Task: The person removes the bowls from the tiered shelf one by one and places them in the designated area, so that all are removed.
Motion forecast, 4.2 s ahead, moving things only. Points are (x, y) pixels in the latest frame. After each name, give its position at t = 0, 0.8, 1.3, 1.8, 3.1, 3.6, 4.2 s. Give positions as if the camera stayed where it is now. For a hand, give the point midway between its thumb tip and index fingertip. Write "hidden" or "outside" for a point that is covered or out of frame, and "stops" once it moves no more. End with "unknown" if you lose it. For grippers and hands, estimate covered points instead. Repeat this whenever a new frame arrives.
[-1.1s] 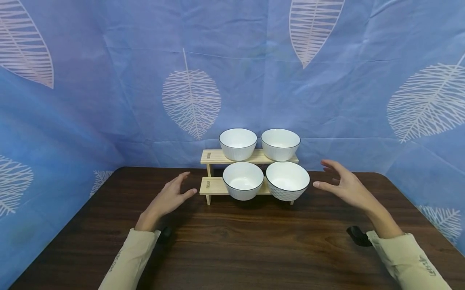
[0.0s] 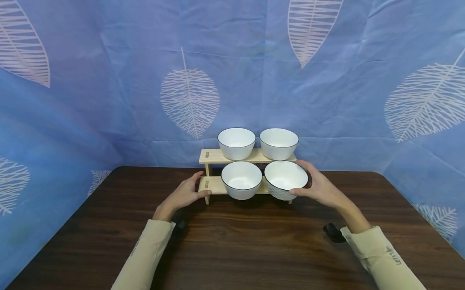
white bowl with dark rim: (286, 180) (284, 180) (286, 181) (289, 188) (266, 215) (251, 221) (238, 224)
right hand: (298, 174) (292, 176) (295, 178) (299, 186) (277, 211) (260, 217) (248, 220)

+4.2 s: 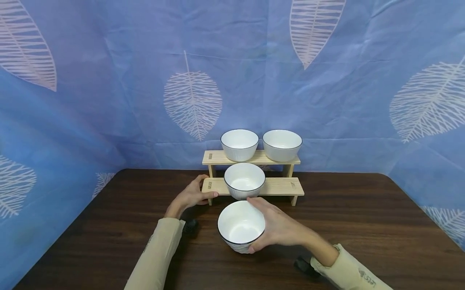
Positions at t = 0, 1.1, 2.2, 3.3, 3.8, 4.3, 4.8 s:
white bowl with dark rim: (241, 226) (217, 228) stops
white bowl with dark rim: (245, 180) (245, 180) (245, 180) (244, 181) (244, 181) (254, 185) (262, 188)
right hand: (252, 222) (241, 219) (267, 186) (253, 178) (251, 178) (266, 181) (274, 183)

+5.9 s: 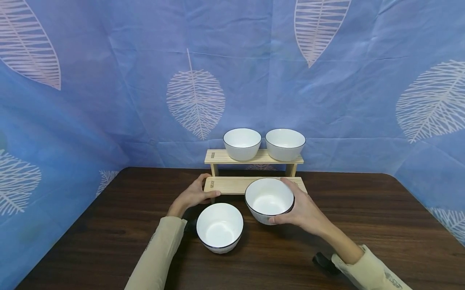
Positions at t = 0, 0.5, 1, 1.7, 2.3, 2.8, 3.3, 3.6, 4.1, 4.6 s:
white bowl with dark rim: (270, 201) (270, 207) (270, 216) (268, 226) (264, 229) stops
right hand: (281, 197) (282, 203) (282, 210) (281, 219) (281, 218) (294, 198) (303, 173) (307, 162) (307, 155) (304, 150)

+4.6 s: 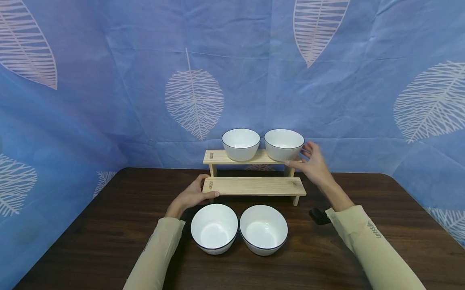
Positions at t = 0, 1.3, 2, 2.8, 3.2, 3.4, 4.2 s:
white bowl with dark rim: (284, 145) (284, 145) (290, 147) (302, 155) (306, 161) (307, 164) (310, 177)
right hand: (303, 150) (298, 140) (303, 143) (312, 151) (317, 157) (319, 159) (322, 172)

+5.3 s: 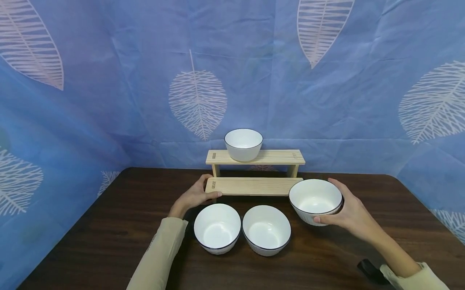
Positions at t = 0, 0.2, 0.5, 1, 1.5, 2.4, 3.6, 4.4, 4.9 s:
white bowl with dark rim: (315, 201) (314, 208) (316, 212) (316, 221) (315, 234) stops
right hand: (327, 197) (326, 201) (327, 207) (328, 216) (329, 212) (312, 159) (283, 144) (264, 142) (260, 138)

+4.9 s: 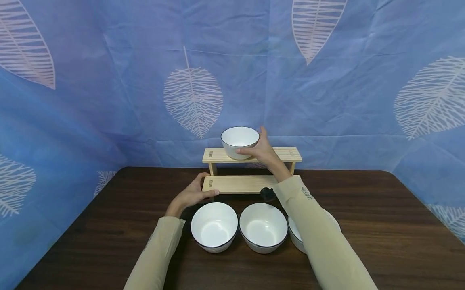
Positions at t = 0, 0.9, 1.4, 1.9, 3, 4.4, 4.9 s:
white bowl with dark rim: (240, 142) (253, 138) (273, 138) (286, 140) (307, 153) (331, 172) (338, 179)
right hand: (256, 136) (263, 134) (282, 134) (295, 136) (320, 149) (344, 169) (351, 176)

